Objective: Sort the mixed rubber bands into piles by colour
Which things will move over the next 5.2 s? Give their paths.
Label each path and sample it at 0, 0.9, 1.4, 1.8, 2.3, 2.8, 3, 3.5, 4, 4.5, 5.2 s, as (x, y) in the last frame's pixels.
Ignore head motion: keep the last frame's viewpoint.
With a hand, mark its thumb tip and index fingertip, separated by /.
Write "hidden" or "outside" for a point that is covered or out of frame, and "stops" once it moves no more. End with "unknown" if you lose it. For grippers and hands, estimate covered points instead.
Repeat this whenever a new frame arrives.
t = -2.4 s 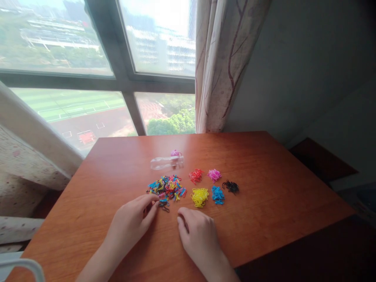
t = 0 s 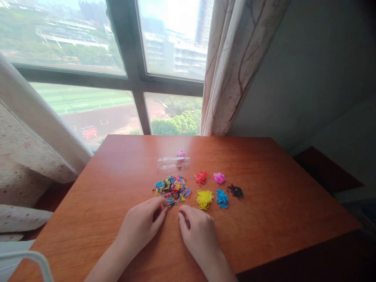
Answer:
blue rubber band: (170, 202) (174, 205) (182, 198) (219, 193) hidden hidden hidden hidden hidden hidden hidden
black rubber band: (172, 206) (172, 206) hidden hidden hidden (177, 209) (176, 208) (181, 204) (181, 204) (241, 194) hidden
left hand: (165, 209)/(166, 211) (169, 205)/(171, 206) (179, 199)/(181, 203) (216, 195)/(217, 197) (195, 193)/(196, 195) (167, 209)/(168, 209) (168, 215)/(167, 217) (167, 212)/(168, 214) (166, 210)/(167, 208) stops
right hand: (184, 214)/(180, 218) (185, 215)/(180, 217) (185, 218)/(180, 222) (186, 222)/(180, 221) (185, 218)/(180, 220) (179, 216)/(178, 216) (182, 214)/(180, 216) (185, 212)/(182, 216) (189, 209)/(184, 212) (247, 195)/(246, 196) (239, 200)/(239, 201)

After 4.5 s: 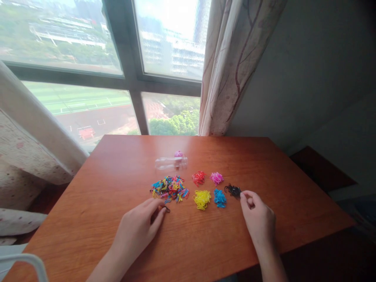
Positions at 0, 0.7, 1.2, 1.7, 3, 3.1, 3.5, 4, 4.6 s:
pile of mixed rubber bands: (169, 189) (169, 189) (169, 189) (169, 189) (176, 183) (176, 184) (173, 191) stops
left hand: (163, 211)/(165, 211) (163, 211)/(164, 211) (163, 211)/(164, 211) (159, 198)/(161, 195) (183, 201)/(183, 204) (181, 206)/(180, 209) (169, 208)/(176, 207) (170, 211)/(174, 214) (171, 210)/(174, 213)
right hand: (244, 194)/(243, 196) (237, 199)/(237, 200) (229, 202)/(228, 204) (184, 219)/(182, 226) (185, 221)/(180, 226) (185, 221)/(182, 228) (186, 218)/(183, 223) stops

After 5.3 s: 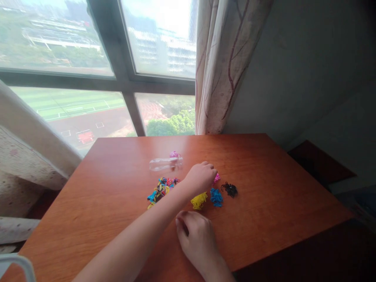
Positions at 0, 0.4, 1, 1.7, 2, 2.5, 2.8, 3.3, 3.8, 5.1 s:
blue rubber band: hidden hidden (172, 208) (175, 211) (205, 207) (221, 205) hidden hidden hidden hidden
yellow rubber band: hidden hidden (164, 220) (164, 220) (164, 220) (164, 220) (164, 220) (164, 220) (168, 224) (196, 201)
left hand: (214, 178)/(211, 179) (215, 179)/(211, 181) (180, 185)/(179, 190) (155, 211)/(158, 211) (157, 212)/(160, 213) (158, 213)/(162, 214) (159, 213)/(162, 217) (161, 216)/(166, 219) (166, 218)/(169, 222) (187, 205)/(185, 210)
right hand: (182, 221)/(177, 223) (182, 222)/(177, 224) (182, 217)/(176, 210) (183, 214)/(178, 217) (212, 211)/(210, 211) (226, 206)/(226, 206) (216, 210)/(214, 212) (182, 225)/(179, 229) (184, 226)/(179, 229) (184, 232)/(180, 239)

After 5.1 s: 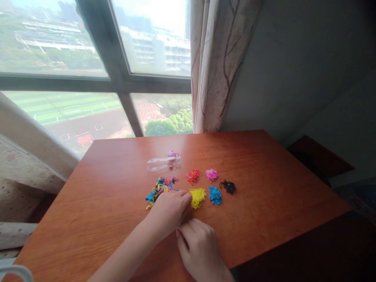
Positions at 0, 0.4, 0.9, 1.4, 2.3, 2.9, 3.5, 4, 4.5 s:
red rubber band: (172, 210) (172, 210) (172, 210) (170, 211) (197, 185) (196, 173) hidden hidden hidden
left hand: (186, 204)/(184, 209) (183, 199)/(181, 205) (156, 209)/(157, 209) (158, 211)/(160, 211) (160, 213)/(163, 216) (161, 214)/(164, 217) (158, 211)/(160, 212) (156, 211)/(159, 211) (157, 208)/(161, 204)
right hand: (183, 231)/(179, 238) (184, 230)/(178, 233) (180, 215)/(176, 211) (178, 213)/(175, 216) (201, 187)/(199, 190) (201, 172)/(201, 174) (193, 191)/(190, 192) (179, 215)/(176, 222) (179, 217)/(175, 222)

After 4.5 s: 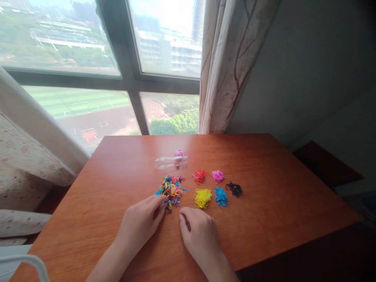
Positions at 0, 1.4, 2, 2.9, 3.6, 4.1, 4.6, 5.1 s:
yellow rubber band: (170, 205) (177, 212) (178, 213) (178, 212) (208, 199) hidden hidden hidden
blue rubber band: hidden (175, 211) (175, 212) (175, 210) (176, 211) (177, 212) (174, 208) (215, 195)
left hand: (164, 206)/(167, 201) (169, 212)/(172, 213) (169, 213)/(172, 215) (169, 212)/(170, 214) (169, 213)/(172, 214) (170, 214)/(173, 215) (168, 211)/(169, 212) (207, 200)/(212, 201)
right hand: (185, 216)/(181, 220) (183, 215)/(180, 213) (185, 215)/(181, 219) (184, 215)/(180, 216) (209, 200)/(205, 200) (213, 196)/(211, 196) (191, 214)/(185, 215) (192, 223)/(185, 223)

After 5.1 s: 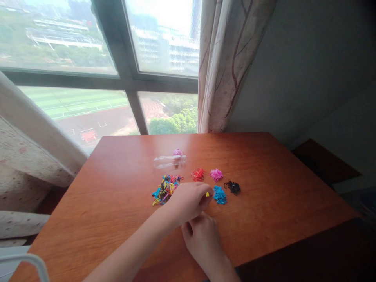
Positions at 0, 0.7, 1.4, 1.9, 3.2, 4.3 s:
pile of mixed rubber bands: (166, 188) (166, 188) (169, 191) (172, 191) stops
red rubber band: hidden hidden hidden (179, 203) (178, 206) (202, 174)
left hand: (206, 199)/(210, 199) (200, 193)/(202, 195) (157, 198)/(159, 198) (162, 203)/(166, 202) stops
right hand: (191, 221)/(184, 221) (187, 219)/(183, 220) (187, 217)/(181, 214) (186, 214)/(181, 208) (184, 209)/(179, 210) (206, 175)/(204, 173)

